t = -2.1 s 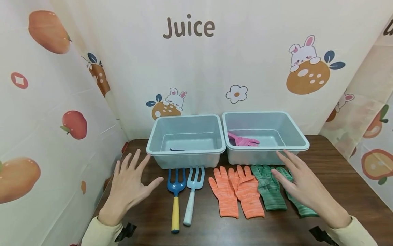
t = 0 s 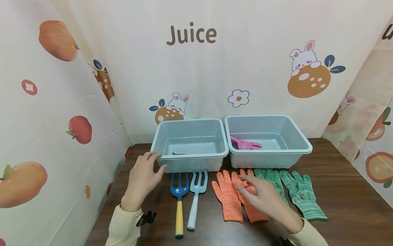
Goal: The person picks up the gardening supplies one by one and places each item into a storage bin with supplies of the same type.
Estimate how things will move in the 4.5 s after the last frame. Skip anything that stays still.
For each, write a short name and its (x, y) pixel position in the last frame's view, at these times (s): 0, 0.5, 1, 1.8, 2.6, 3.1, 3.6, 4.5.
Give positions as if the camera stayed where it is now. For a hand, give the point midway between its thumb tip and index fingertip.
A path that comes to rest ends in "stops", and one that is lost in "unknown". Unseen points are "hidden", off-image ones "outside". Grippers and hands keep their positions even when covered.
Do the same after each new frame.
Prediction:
right hand: (238, 182) (230, 187) (225, 189) (215, 195) (203, 201) (195, 211) (192, 210) (198, 210)

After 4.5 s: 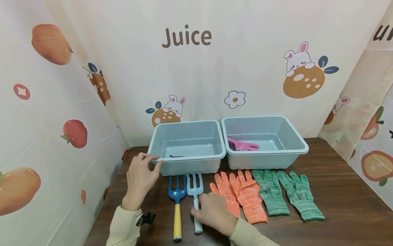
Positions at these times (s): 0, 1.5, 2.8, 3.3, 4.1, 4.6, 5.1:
light blue garden hand fork: (196, 200) (206, 197) (208, 191) (210, 188) (211, 181) (208, 178) (208, 170)
right hand: (196, 213) (209, 205) (214, 194) (218, 189) (219, 184) (217, 180) (218, 174)

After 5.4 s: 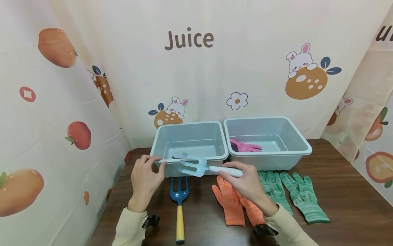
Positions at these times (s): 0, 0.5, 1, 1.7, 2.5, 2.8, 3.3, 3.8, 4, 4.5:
light blue garden hand fork: (211, 169) (209, 162) (205, 154) (197, 146) (191, 144) (189, 142) (189, 138) (189, 138) (191, 139) (191, 142)
right hand: (220, 172) (218, 165) (214, 156) (206, 148) (198, 144) (195, 141) (194, 136) (193, 136) (195, 137) (195, 140)

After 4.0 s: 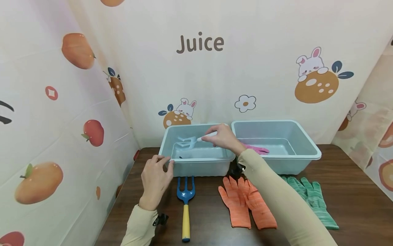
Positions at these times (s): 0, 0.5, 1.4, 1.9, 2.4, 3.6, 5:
light blue garden hand fork: (199, 139) (199, 142) (196, 158) stops
right hand: (203, 138) (203, 141) (207, 138) (207, 138) (205, 141) (202, 155) (199, 172)

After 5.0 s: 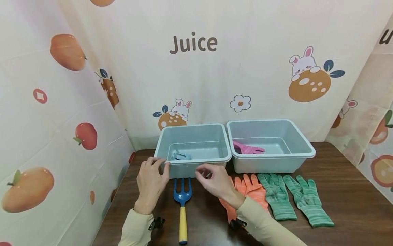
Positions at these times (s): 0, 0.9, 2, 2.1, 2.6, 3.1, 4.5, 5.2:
dark blue hand rake with yellow handle: (183, 208) (183, 208) (183, 208) (183, 208) (183, 208) (184, 208) (197, 196) (200, 192)
right hand: (195, 174) (192, 186) (182, 204) (182, 206) (180, 214) (184, 216) (197, 200) (200, 197)

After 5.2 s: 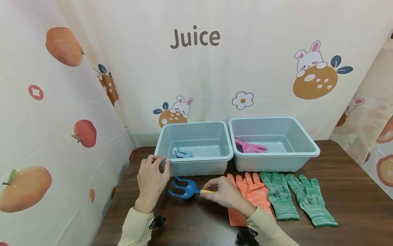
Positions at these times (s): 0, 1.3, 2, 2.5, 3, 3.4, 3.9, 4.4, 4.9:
dark blue hand rake with yellow handle: (201, 191) (204, 188) (202, 190) (201, 189) (205, 182) (208, 177) (208, 167) (208, 160) (207, 153)
right hand: (201, 196) (205, 194) (203, 195) (202, 193) (206, 188) (208, 181) (208, 172) (209, 164) (208, 157)

